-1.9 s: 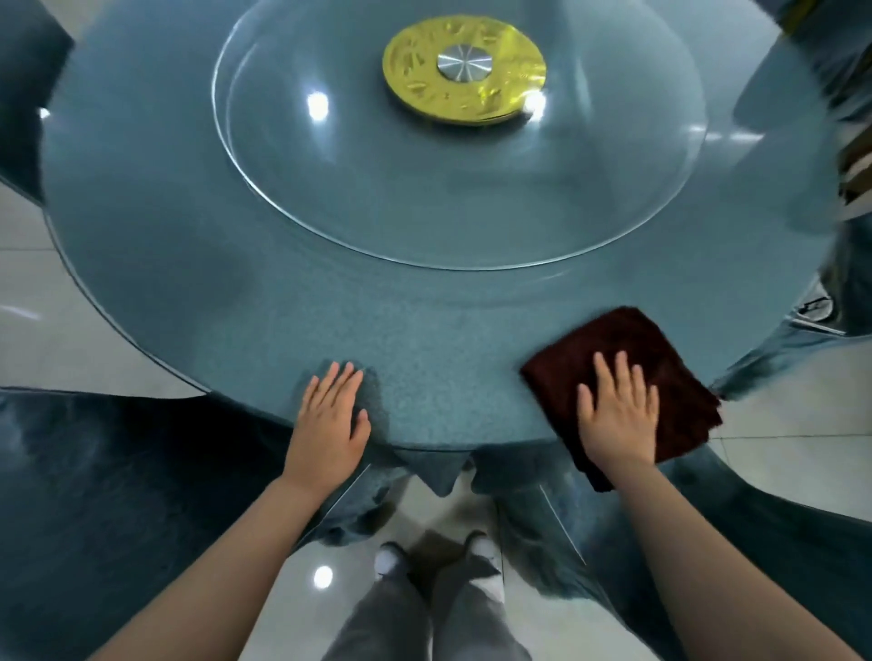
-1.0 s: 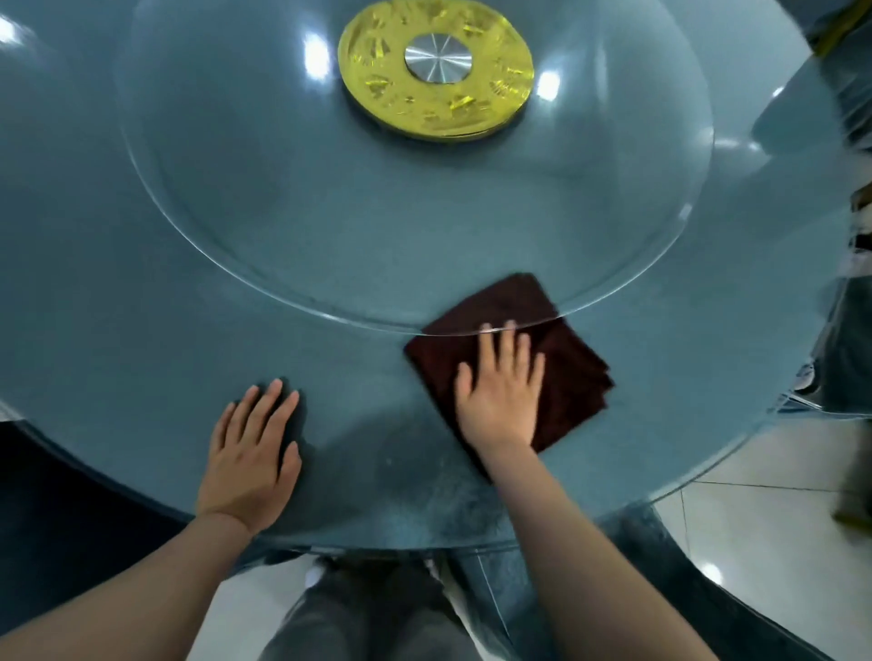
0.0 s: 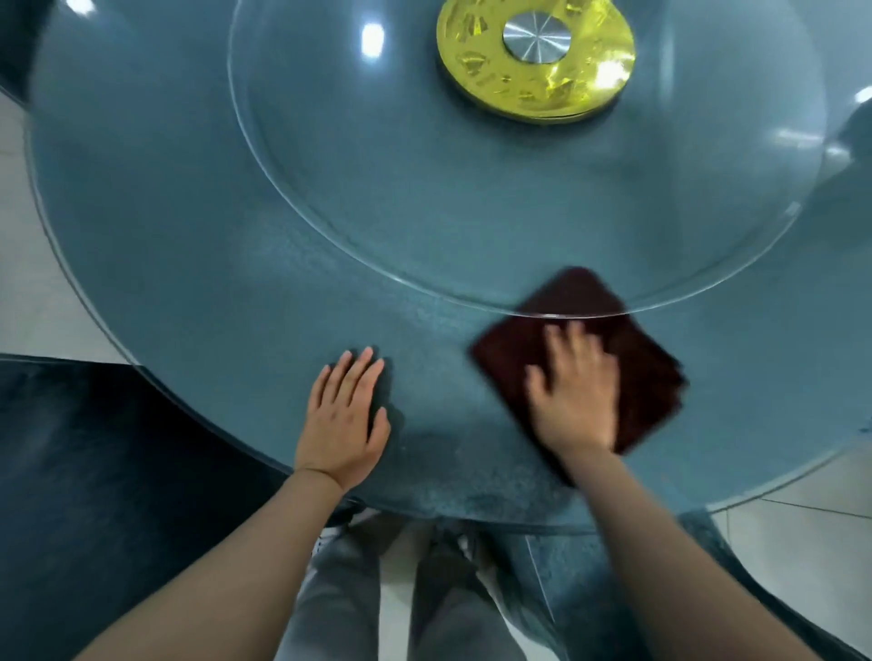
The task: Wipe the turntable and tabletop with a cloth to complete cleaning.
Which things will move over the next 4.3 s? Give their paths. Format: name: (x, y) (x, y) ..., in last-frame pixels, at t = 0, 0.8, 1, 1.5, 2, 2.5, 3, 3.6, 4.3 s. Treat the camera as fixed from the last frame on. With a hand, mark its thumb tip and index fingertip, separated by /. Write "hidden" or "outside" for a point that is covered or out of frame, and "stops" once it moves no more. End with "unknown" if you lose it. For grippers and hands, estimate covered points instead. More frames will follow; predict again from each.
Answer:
dark red folded cloth: (576, 372) (408, 374) (506, 468) (322, 406) (196, 326) (222, 387) (143, 291) (159, 317) (129, 239)
left hand: (382, 408)/(378, 362) (186, 373)/(179, 321) (185, 372)/(177, 318) (144, 351)/(160, 307) (75, 292)/(100, 269) outside outside (35, 117)/(77, 106) (95, 90)/(133, 80)
right hand: (535, 374)/(557, 339) (364, 378)/(394, 338) (463, 460)/(500, 421) (280, 433)/(290, 379) (140, 343)/(166, 298) (179, 386)/(225, 346) (101, 300)/(141, 264) (128, 313)/(170, 283) (102, 224)/(152, 212)

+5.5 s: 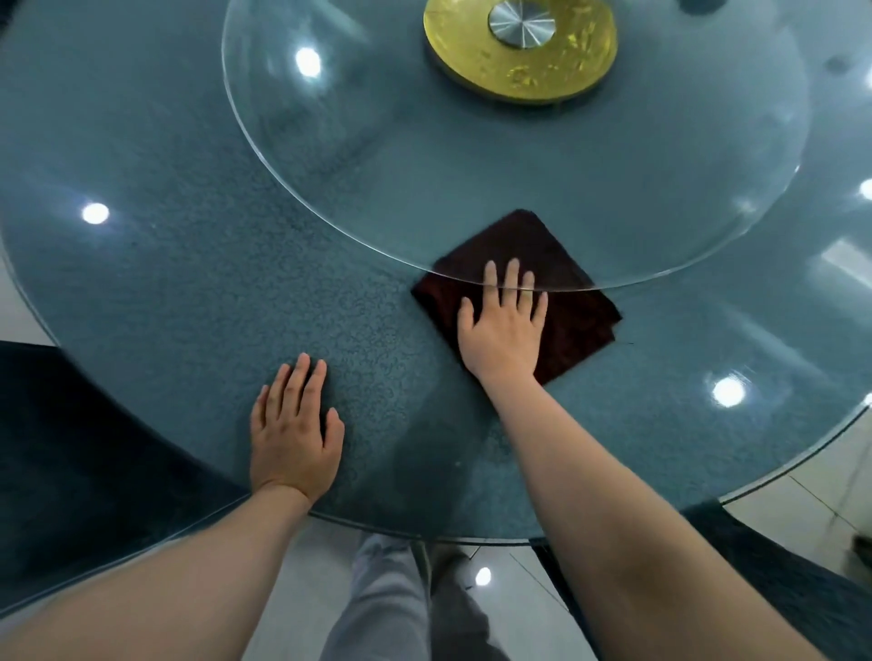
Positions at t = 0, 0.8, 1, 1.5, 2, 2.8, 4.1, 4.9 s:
dark red folded cloth: (518, 301) (431, 327) (586, 352) (498, 355) (502, 423) (432, 400) (198, 347) (116, 302)
left hand: (329, 411)/(316, 369) (329, 412)/(316, 366) (330, 410)/(318, 366) (294, 407)/(284, 354) (140, 317)/(147, 278) (125, 319)/(144, 279) (117, 307)/(135, 272) outside/(29, 233)
right hand: (467, 306)/(494, 270) (383, 351)/(395, 304) (538, 359)/(560, 323) (444, 351)/(480, 319) (451, 404)/(497, 379) (388, 406)/(421, 370) (147, 370)/(164, 323) (55, 309)/(95, 270)

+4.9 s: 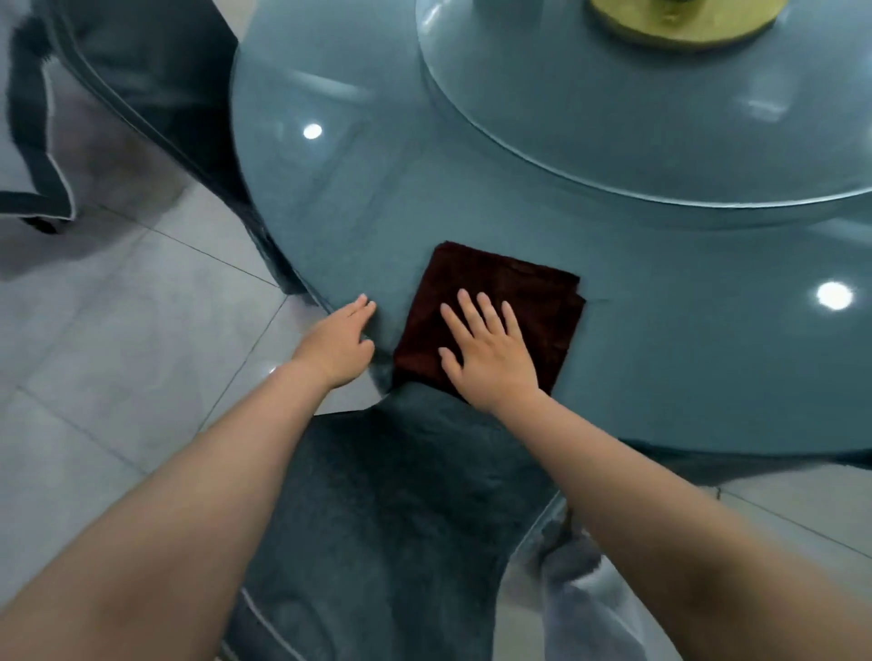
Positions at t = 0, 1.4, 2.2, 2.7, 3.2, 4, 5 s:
dark red folded cloth: (489, 327) (397, 283) (396, 266) (415, 305) (436, 313) (510, 222) (449, 148)
left hand: (364, 336)/(370, 297) (283, 280)/(300, 280) (318, 186)/(328, 161) (320, 181)/(341, 163) stops
right hand: (445, 349)/(450, 308) (349, 293)/(373, 261) (356, 266)/(386, 238) (373, 296)/(420, 283) (400, 296)/(448, 294) (476, 199)/(520, 197) (408, 141)/(449, 127)

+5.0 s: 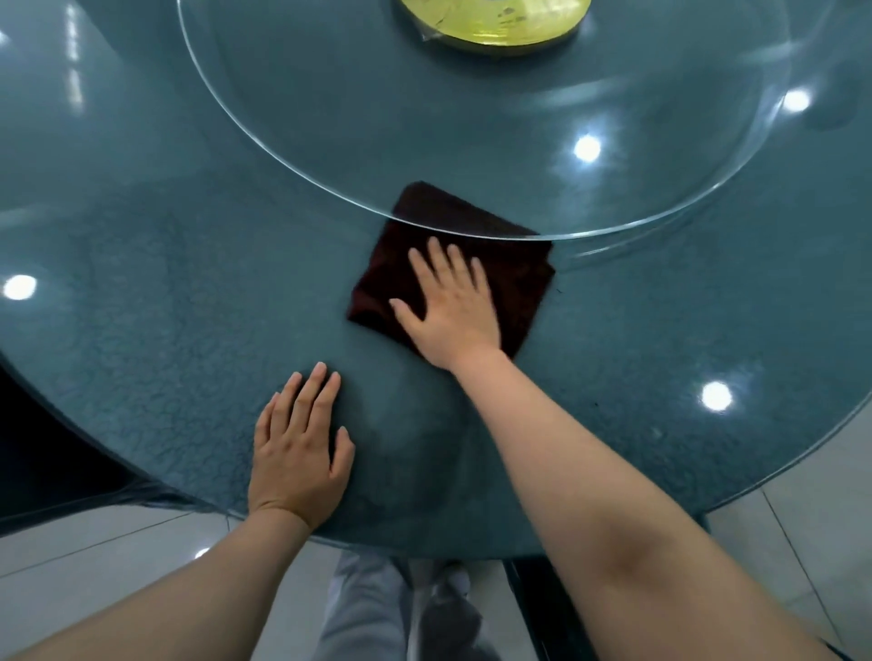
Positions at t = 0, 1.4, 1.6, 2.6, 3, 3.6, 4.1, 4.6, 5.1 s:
dark red folded cloth: (452, 278) (453, 414) (568, 454) (487, 504) (396, 421) (355, 350) (430, 276) (602, 329) (292, 213)
left hand: (343, 429)/(332, 379) (342, 430)/(331, 378) (341, 432)/(332, 378) (182, 363)/(206, 319) (180, 361)/(205, 318) (182, 365)/(207, 320) stops
right hand: (401, 301)/(424, 253) (388, 445)/(419, 385) (505, 454)/(546, 412) (415, 482)/(481, 461) (333, 445)/(368, 391) (298, 383)/(323, 329) (366, 279)/(416, 251) (542, 301)/(596, 296) (228, 244)/(258, 198)

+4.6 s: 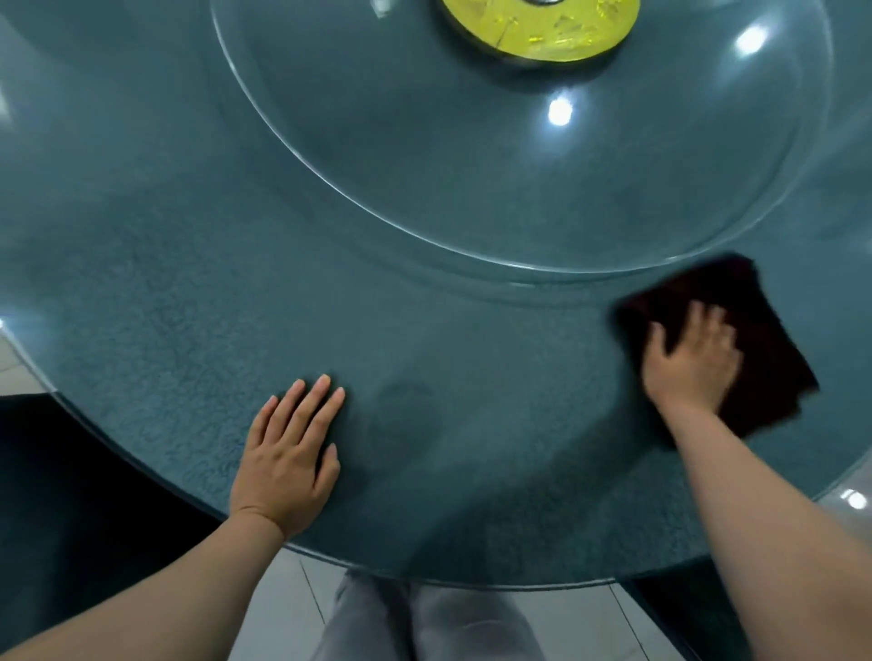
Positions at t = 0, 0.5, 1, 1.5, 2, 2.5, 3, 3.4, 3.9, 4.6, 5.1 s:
dark red folded cloth: (714, 350) (397, 270) (674, 419) (279, 422) (384, 496) (327, 473) (216, 331) (429, 402) (293, 264) (266, 155) (398, 437)
left hand: (330, 445)/(335, 393) (332, 445)/(336, 393) (331, 450)/(337, 396) (136, 415)/(111, 350) (74, 412)/(96, 358) (64, 392)/(87, 343) (107, 309)/(121, 268) (100, 304)/(119, 264) (100, 306)/(119, 265) (103, 306)/(119, 265) (89, 313)/(119, 267)
right hand: (654, 329)/(694, 313) (340, 312)/(357, 258) (609, 397)/(656, 376) (199, 459)/(237, 396) (301, 508)/(358, 459) (256, 499)/(300, 440) (139, 366)/(177, 309) (366, 408)/(414, 375) (233, 292)/(264, 247) (197, 170)/(238, 134) (336, 430)/(396, 401)

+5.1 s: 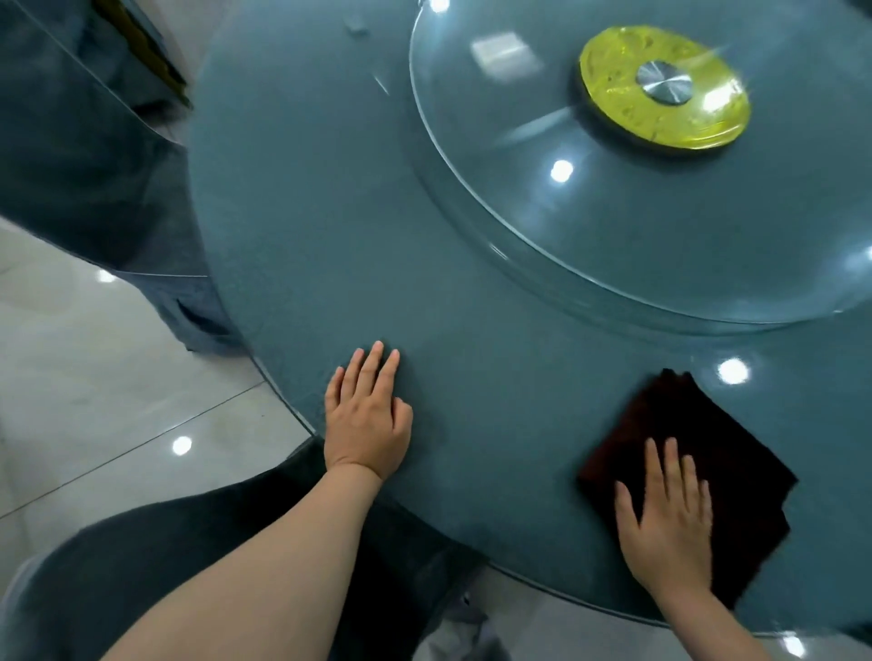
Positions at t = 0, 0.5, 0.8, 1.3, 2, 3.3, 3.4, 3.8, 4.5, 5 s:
dark red folded cloth: (687, 488) (402, 387) (485, 511) (390, 443) (481, 522) (371, 439) (376, 430) (284, 322) (295, 279) (406, 379)
left hand: (396, 399)/(393, 354) (243, 413)/(247, 362) (185, 493)/(193, 438) (233, 479)/(238, 415) (135, 530)/(156, 455) (133, 276)/(173, 243) (167, 250)/(203, 219) (262, 203)/(283, 174) (253, 191)/(286, 176) (255, 192)/(286, 179)
right hand: (622, 487)/(652, 453) (336, 407)/(370, 356) (416, 520)/(457, 462) (323, 470)/(344, 411) (395, 535)/(441, 474) (355, 391)/(398, 390) (358, 381)/(405, 382) (247, 290)/(298, 274) (267, 245)/(316, 230) (400, 327)/(452, 347)

